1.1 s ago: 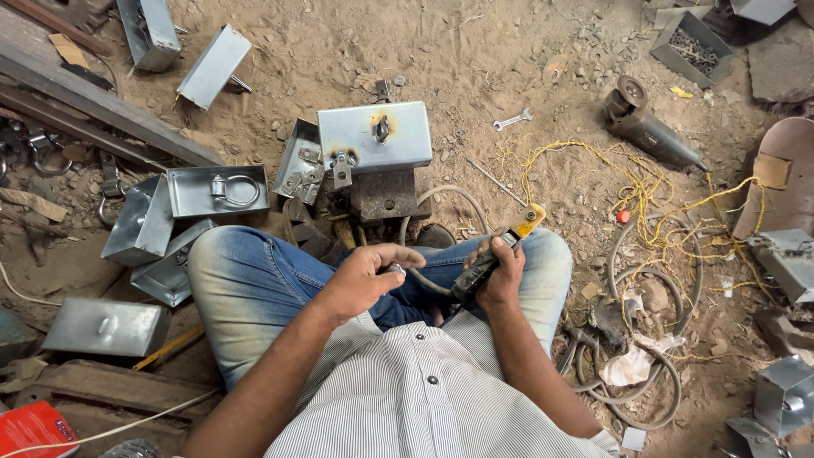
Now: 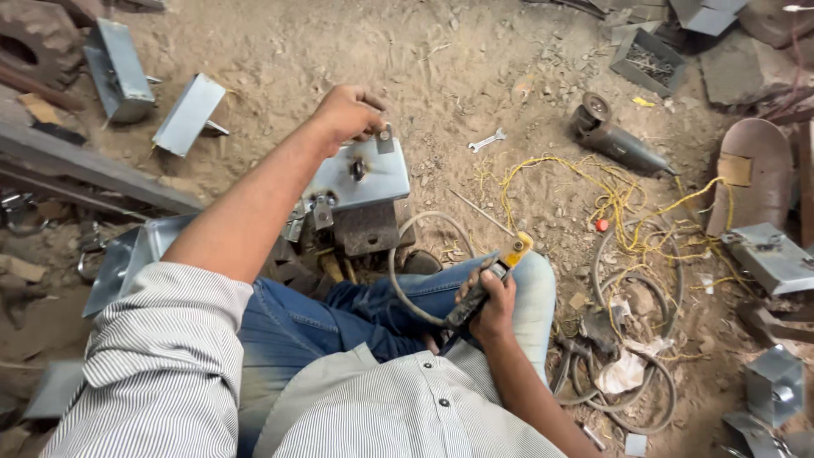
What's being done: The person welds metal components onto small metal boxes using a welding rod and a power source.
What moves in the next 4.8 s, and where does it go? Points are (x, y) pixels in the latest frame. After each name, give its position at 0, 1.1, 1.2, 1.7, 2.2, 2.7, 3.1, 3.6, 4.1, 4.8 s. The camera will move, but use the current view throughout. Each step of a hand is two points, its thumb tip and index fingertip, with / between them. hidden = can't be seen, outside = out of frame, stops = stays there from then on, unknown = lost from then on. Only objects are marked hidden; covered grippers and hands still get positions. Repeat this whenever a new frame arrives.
yellow and black electrode holder with welding rod: (486, 285) (454, 218) (452, 217) (443, 218) (449, 219) (445, 218) (452, 218) (444, 217) stops
left hand: (382, 124)/(386, 108) (371, 139)/(374, 124) (372, 142)/(375, 124) (370, 144)/(373, 126) (376, 140)/(378, 123) (379, 115)/(379, 119) (377, 110)/(377, 119) (380, 106)/(380, 119) (380, 110)/(379, 117) (377, 105)/(373, 113)
right hand: (485, 276)/(486, 268) (426, 234)/(448, 224) (423, 233)/(445, 222) (413, 234)/(436, 224) (418, 231)/(439, 223) (414, 231)/(435, 226) (419, 229)/(443, 222) (414, 230)/(435, 224) (413, 229)/(435, 223) (423, 228)/(436, 209)

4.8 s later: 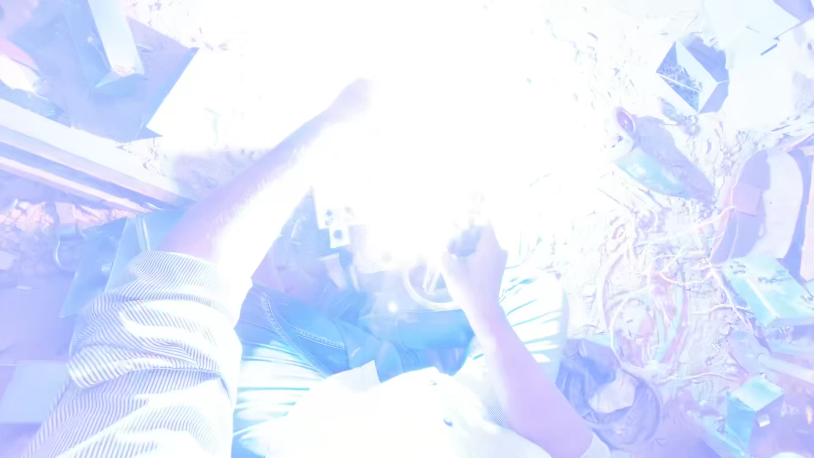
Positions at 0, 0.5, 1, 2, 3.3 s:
yellow and black electrode holder with welding rod: (467, 229) (463, 233) (476, 232) (562, 284) (599, 283)
left hand: (405, 104)/(398, 111) (404, 108)/(404, 119) (398, 152)/(402, 140) (367, 102)/(386, 102) (479, 196)/(476, 190)
right hand: (445, 240)/(459, 222) (431, 244)/(452, 239) (440, 240)/(464, 236) (590, 288)/(564, 272) (633, 292)/(607, 273)

